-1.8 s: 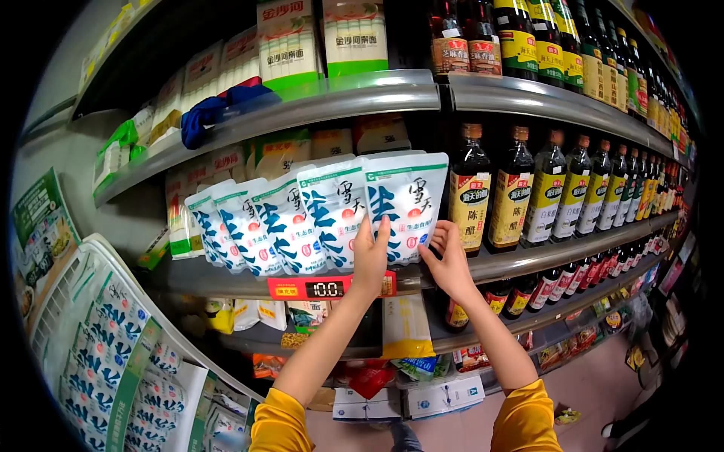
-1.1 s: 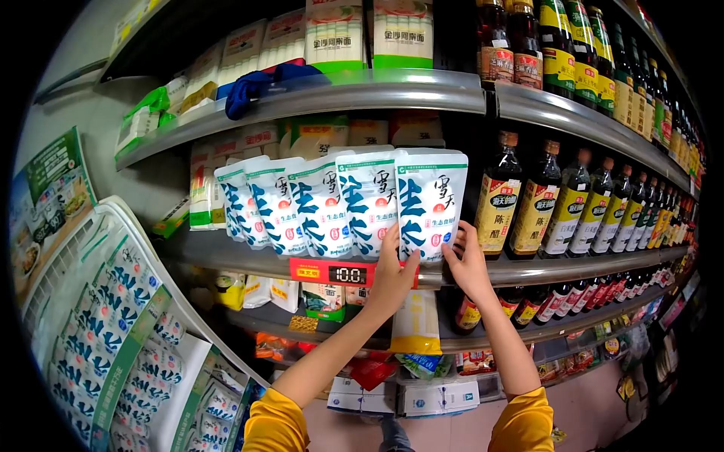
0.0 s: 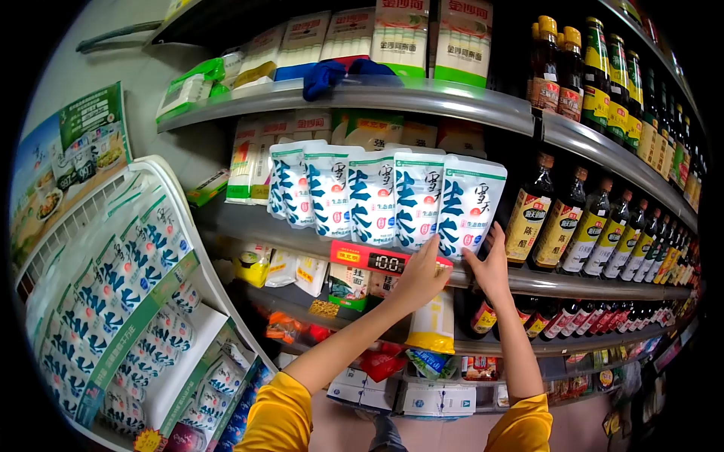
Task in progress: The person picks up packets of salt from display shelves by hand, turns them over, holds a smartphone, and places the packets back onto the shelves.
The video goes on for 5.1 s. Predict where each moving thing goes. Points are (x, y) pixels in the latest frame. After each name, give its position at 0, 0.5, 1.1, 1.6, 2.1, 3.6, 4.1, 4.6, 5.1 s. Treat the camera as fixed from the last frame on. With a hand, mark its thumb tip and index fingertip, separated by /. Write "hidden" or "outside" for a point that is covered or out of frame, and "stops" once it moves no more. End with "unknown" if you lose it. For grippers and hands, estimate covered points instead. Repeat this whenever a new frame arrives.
black smartphone: hidden hidden hidden hidden hidden (297, 379) (301, 386) (333, 396) hidden
left hand: (449, 268)/(432, 236) (439, 278)/(429, 241) (139, 420)/(133, 399) outside outside unknown
right hand: (466, 251)/(496, 222) (468, 253)/(486, 220) (195, 392)/(166, 367) (353, 424)/(353, 422) (337, 423)/(336, 417) (324, 351)/(264, 374) (327, 356)/(268, 382) (334, 395)/(303, 367) (357, 431)/(354, 428)

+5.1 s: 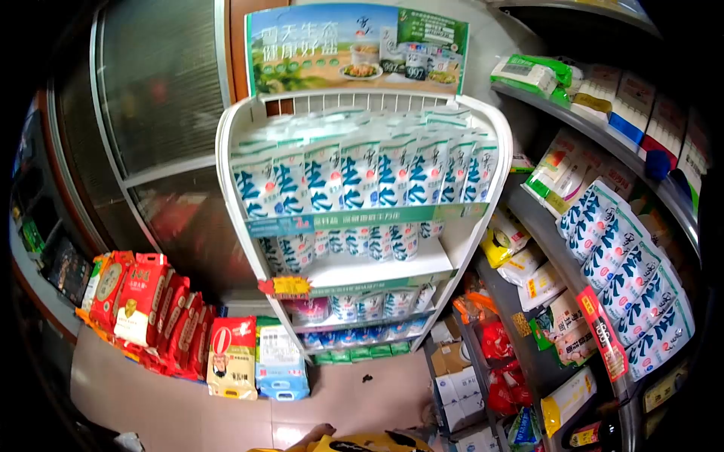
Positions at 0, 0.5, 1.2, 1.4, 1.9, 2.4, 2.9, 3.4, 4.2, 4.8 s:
white and teal salt packet: (404, 241) (404, 241) (404, 241) (404, 241) (404, 241) (403, 234) (404, 234) (408, 241) (477, 236) (580, 234)
left hand: (336, 429)/(332, 430) (349, 433)/(343, 434) (364, 284)/(364, 284) (371, 278)/(368, 268) (367, 271)/(364, 259) (397, 259)/(386, 248) (402, 254)/(389, 246) (403, 256)/(391, 253) (459, 256)/(454, 243) (554, 259)/(552, 242)
right hand: (443, 423)/(442, 419) (457, 422)/(454, 421) (478, 357)/(473, 352) (462, 274)/(453, 264) (428, 254)/(433, 242) (412, 250)/(422, 231) (409, 250)/(417, 232) (412, 258)/(418, 244) (481, 261)/(497, 246) (572, 284)/(591, 270)

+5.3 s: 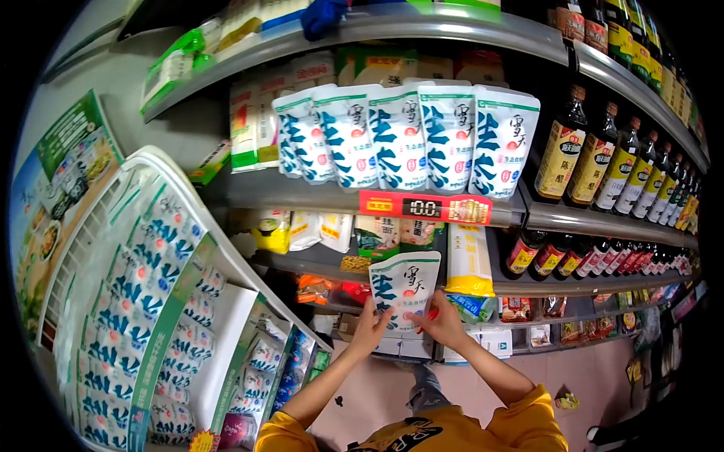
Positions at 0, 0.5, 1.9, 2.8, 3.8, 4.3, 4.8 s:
white and teal salt packet: (403, 292) (427, 248) stops
left hand: (390, 310)/(383, 300) (419, 249)/(411, 244) (334, 318)/(329, 305) outside (189, 441)/(177, 440) (173, 429)/(162, 436) (181, 427)/(169, 425)
right hand: (410, 319)/(426, 306) (431, 257)/(449, 250) (328, 313)/(318, 297) (245, 442)/(235, 436) (194, 397)/(188, 389) (182, 409)/(167, 390) (185, 415)/(171, 401)

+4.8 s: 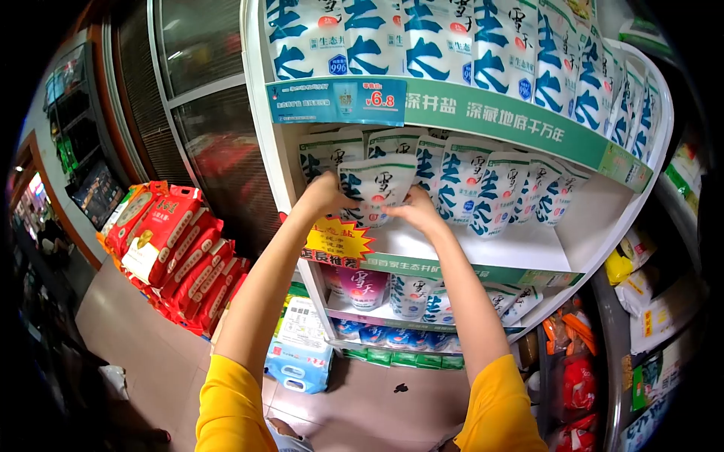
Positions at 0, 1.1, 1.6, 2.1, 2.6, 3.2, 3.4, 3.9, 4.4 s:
white and teal salt packet: (376, 190) (642, 253) hidden hidden hidden hidden hidden hidden hidden
left hand: (349, 205)/(343, 187) (602, 267)/(586, 262) unknown
right hand: (382, 208)/(390, 186) (652, 315)/(646, 289) unknown

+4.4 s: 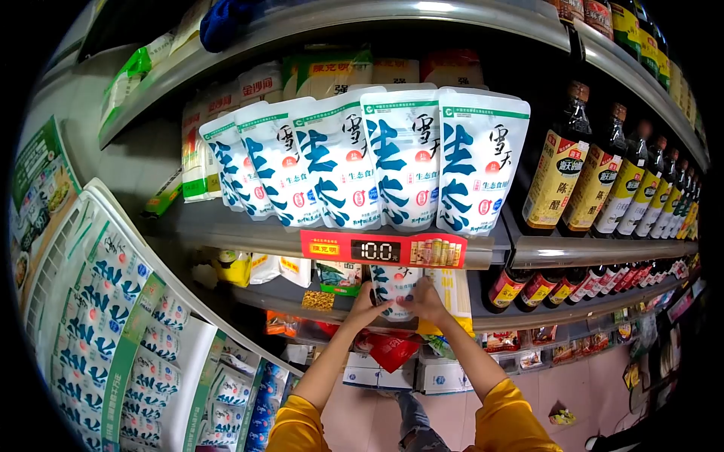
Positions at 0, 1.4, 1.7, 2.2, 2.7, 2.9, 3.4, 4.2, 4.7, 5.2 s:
white and teal salt packet: hidden hidden (150, 389) (150, 389) (150, 389) (150, 389) (150, 389) (156, 380) (158, 383) (175, 380)
left hand: (393, 302)/(378, 285) (327, 376)/(312, 356) (220, 431)/(216, 425) outside outside/(181, 449) (186, 446)/(172, 440) (170, 404)/(156, 400) (170, 385)/(157, 385) (176, 390)/(166, 398) (203, 393)/(185, 384)
right hand: (398, 304)/(411, 285) (306, 345)/(307, 317) (208, 419)/(196, 400) outside/(179, 451) (199, 413)/(191, 403) (193, 394)/(187, 385) (175, 377)/(166, 354) (176, 381)/(164, 363) (179, 381)/(176, 368) (217, 382)/(211, 356)

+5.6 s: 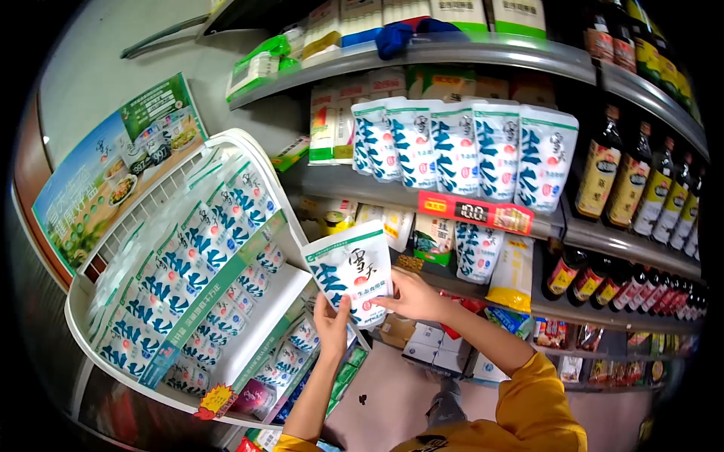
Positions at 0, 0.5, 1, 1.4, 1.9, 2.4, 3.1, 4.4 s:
white and teal salt packet: (353, 275) (423, 297) (434, 293) (436, 255) (442, 244) stops
left hand: (347, 297)/(339, 285) (409, 310)/(409, 302) (422, 304)/(424, 301) (425, 259)/(427, 258) (426, 233)/(432, 240) (428, 241)/(433, 245) (443, 263)/(431, 249) (256, 353)/(255, 351)
right hand: (375, 305)/(374, 281) (432, 327)/(437, 304) (439, 319)/(446, 306) (438, 280)/(456, 272) (444, 254)/(458, 250) (444, 259)/(460, 252) (452, 260)/(467, 240) (310, 395)/(286, 385)

